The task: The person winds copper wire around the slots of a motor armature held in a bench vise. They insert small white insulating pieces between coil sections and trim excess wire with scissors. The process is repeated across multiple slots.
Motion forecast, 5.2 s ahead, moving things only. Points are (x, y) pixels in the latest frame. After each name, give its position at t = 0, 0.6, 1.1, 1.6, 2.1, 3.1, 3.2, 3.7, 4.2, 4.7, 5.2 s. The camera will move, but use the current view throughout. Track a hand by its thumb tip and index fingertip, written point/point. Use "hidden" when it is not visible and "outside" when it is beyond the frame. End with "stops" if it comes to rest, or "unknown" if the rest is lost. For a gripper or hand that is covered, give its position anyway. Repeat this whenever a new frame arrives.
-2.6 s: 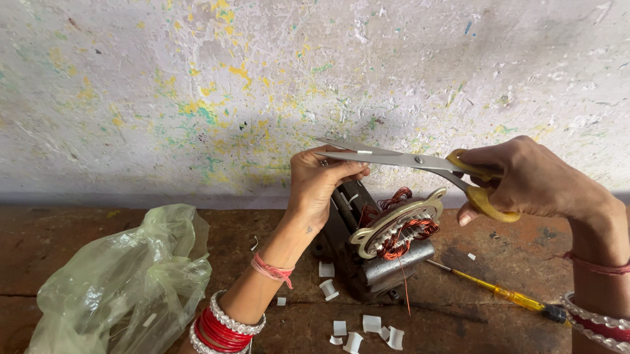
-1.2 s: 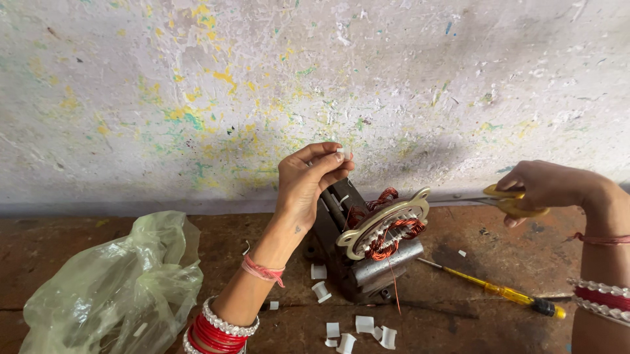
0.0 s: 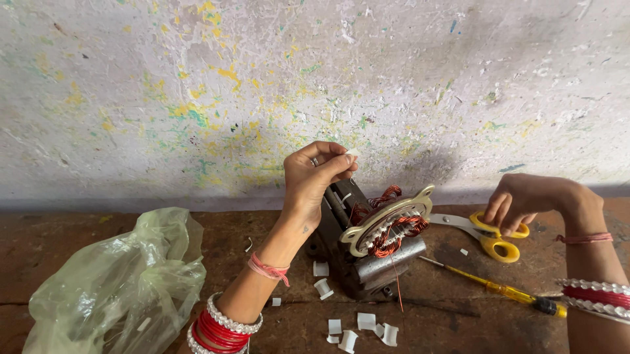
small white insulating piece: (351, 152) (375, 158) (382, 171) (398, 153) (385, 159) (382, 161) (380, 163) (388, 167) (386, 162) (388, 162) (431, 153)
left hand: (349, 158)/(346, 154) (365, 161)/(367, 160) (376, 173)/(377, 173) (369, 157)/(372, 149) (382, 166)/(384, 164) (377, 166)/(375, 158) (374, 166)/(370, 162) (379, 173)/(382, 162) (374, 164)/(375, 160) (376, 163)/(378, 161) (362, 166)/(370, 155)
right hand: (506, 236)/(488, 219) (402, 166)/(394, 149) (388, 186)/(386, 162) (400, 160)/(400, 144) (391, 168)/(389, 152) (390, 176)/(390, 163) (391, 175)/(396, 167) (396, 174)/(399, 160) (395, 169)/(397, 159) (397, 171)/(398, 159) (454, 146)/(449, 156)

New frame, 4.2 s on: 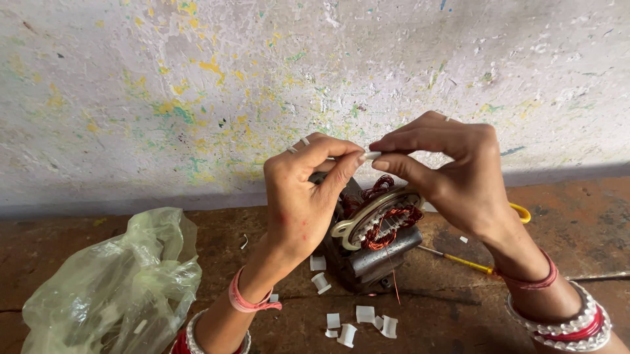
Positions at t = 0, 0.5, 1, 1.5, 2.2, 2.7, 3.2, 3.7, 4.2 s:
small white insulating piece: (371, 154) (372, 155) (417, 143) (384, 237) (377, 232) hidden hidden hidden hidden
left hand: (358, 157)/(359, 152) (359, 156)/(361, 154) (344, 160)/(354, 147) (353, 249)/(344, 191) (377, 245)/(355, 210) (369, 249)/(355, 221) (370, 246)/(356, 221) (373, 252)/(359, 226) (374, 251)/(358, 226)
right hand: (381, 161)/(382, 150) (382, 164)/(383, 150) (441, 135)/(437, 146) (402, 241)/(399, 242) (385, 235)/(385, 248) (377, 239)/(379, 250) (376, 244)/(376, 248) (380, 248)/(378, 231) (372, 241)/(373, 234)

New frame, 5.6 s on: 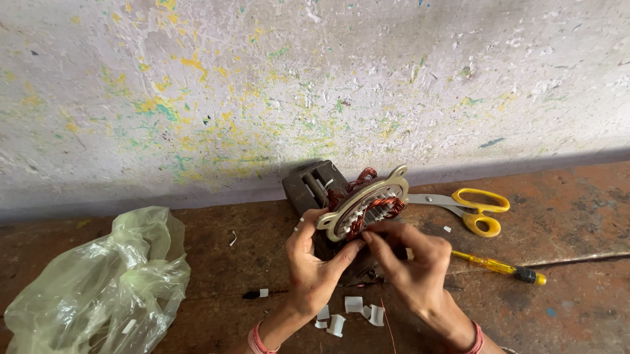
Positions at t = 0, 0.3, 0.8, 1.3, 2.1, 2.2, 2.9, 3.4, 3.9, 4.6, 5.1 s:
motor stator with copper windings: (367, 205) (369, 205) (368, 204) (368, 204) (367, 205) (368, 205) (370, 204) (373, 206) (369, 192) stops
dark bench vise: (315, 191) (315, 191) (315, 191) (315, 191) (315, 191) (315, 191) (315, 191) (336, 218) (328, 208) (334, 220) (333, 214)
left hand: (361, 243)/(348, 219) (362, 243)/(347, 219) (362, 243)/(346, 218) (362, 244)/(346, 222) (356, 244)/(346, 222) (355, 244)/(347, 223) (361, 251)/(347, 213) (378, 264)/(360, 224) (383, 250)/(361, 210) (385, 266)/(359, 216) (365, 254)/(347, 205)
right hand: (371, 233)/(373, 226) (370, 232)/(372, 219) (368, 232)/(368, 221) (368, 230)/(367, 224) (392, 226)/(381, 217) (389, 232)/(375, 221) (441, 185)/(428, 176) (418, 191)/(392, 188) (407, 170)/(380, 174) (412, 165)/(397, 177) (411, 202)/(411, 194)

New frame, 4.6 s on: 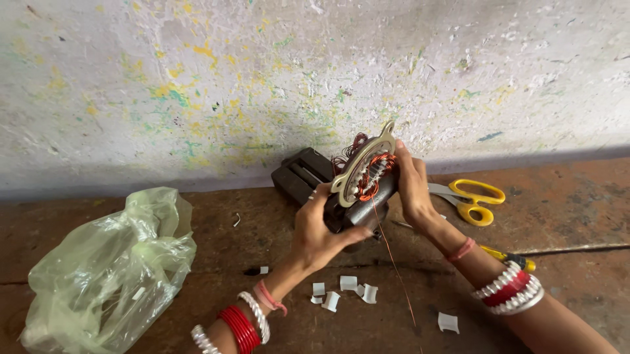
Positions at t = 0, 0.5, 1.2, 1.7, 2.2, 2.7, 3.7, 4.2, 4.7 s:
dark bench vise: (327, 194) (323, 184) (332, 205) stops
left hand: (371, 232)/(349, 189) (352, 218)/(337, 176) (338, 228)/(346, 177) (341, 223)/(344, 175) (337, 228)/(345, 178) (335, 228)/(345, 180) (345, 157)/(356, 152) (357, 163)/(369, 154) (358, 163)/(369, 160)
right hand: (403, 146)/(390, 159) (399, 176)/(399, 169) (371, 209)/(370, 180) (370, 207)/(369, 184) (369, 208)/(368, 183) (408, 175)/(401, 171) (387, 190)/(376, 174) stops

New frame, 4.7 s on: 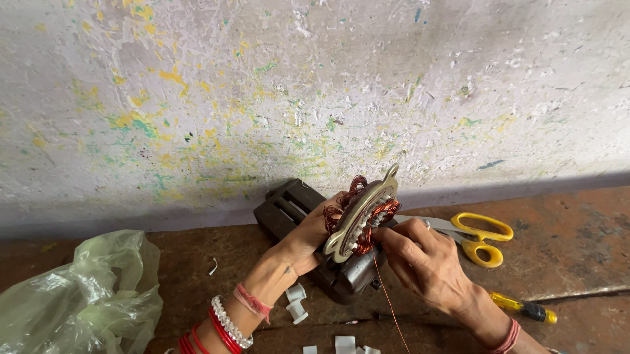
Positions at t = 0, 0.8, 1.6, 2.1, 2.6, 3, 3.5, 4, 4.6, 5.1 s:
thin dark metal file: hidden (418, 321) (395, 303) (440, 231) (429, 228) (417, 225) (425, 227) (416, 236) (407, 245) (391, 267)
left hand: (358, 217)/(368, 210) (351, 226)/(357, 211) (325, 206)/(351, 207) (327, 197)/(354, 194) (365, 217)/(375, 194) (354, 202)/(367, 197) (366, 204)/(378, 191) (330, 163)/(373, 160) (323, 179)/(371, 201) (335, 182)/(341, 180)
right hand: (388, 248)/(380, 228) (411, 258)/(412, 251) (399, 319)/(405, 318) (420, 210)/(413, 207) (383, 222)/(397, 192) (384, 219)/(392, 189) (389, 218)/(396, 187) (410, 214)/(411, 200) (417, 208)/(409, 227) (405, 232)/(401, 246)

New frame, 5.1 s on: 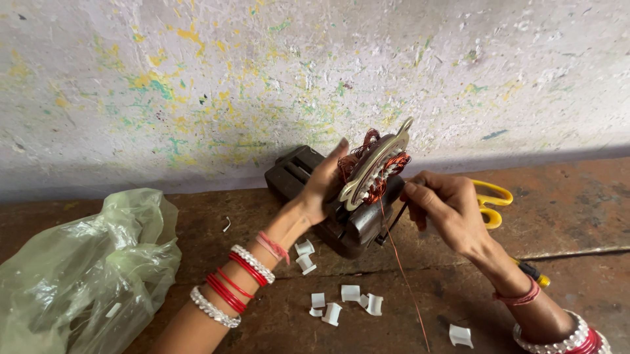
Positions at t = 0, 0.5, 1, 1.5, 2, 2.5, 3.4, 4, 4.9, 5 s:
motor stator with copper windings: (376, 167) (385, 177) (347, 169) (340, 173) (338, 176) (355, 174) (366, 169) (363, 168) stops
thin dark metal file: (398, 215) (400, 215) (434, 249) (429, 246) stops
left hand: (344, 143)/(349, 146) (407, 153)/(431, 150) (347, 114)/(374, 136) (327, 114)/(352, 141) (346, 123)/(382, 131) (360, 161)/(362, 136) (359, 173)/(378, 135) (359, 187)/(375, 135) (350, 179)/(376, 125) (350, 183)/(375, 125)
right hand: (411, 188)/(406, 202) (410, 186)/(406, 201) (401, 218)/(409, 228) (418, 162)/(413, 160) (372, 150)/(369, 152) (383, 141)/(378, 137) (391, 136)/(386, 129) (390, 139)/(383, 128) (393, 134)/(391, 126) (392, 134)/(391, 127)

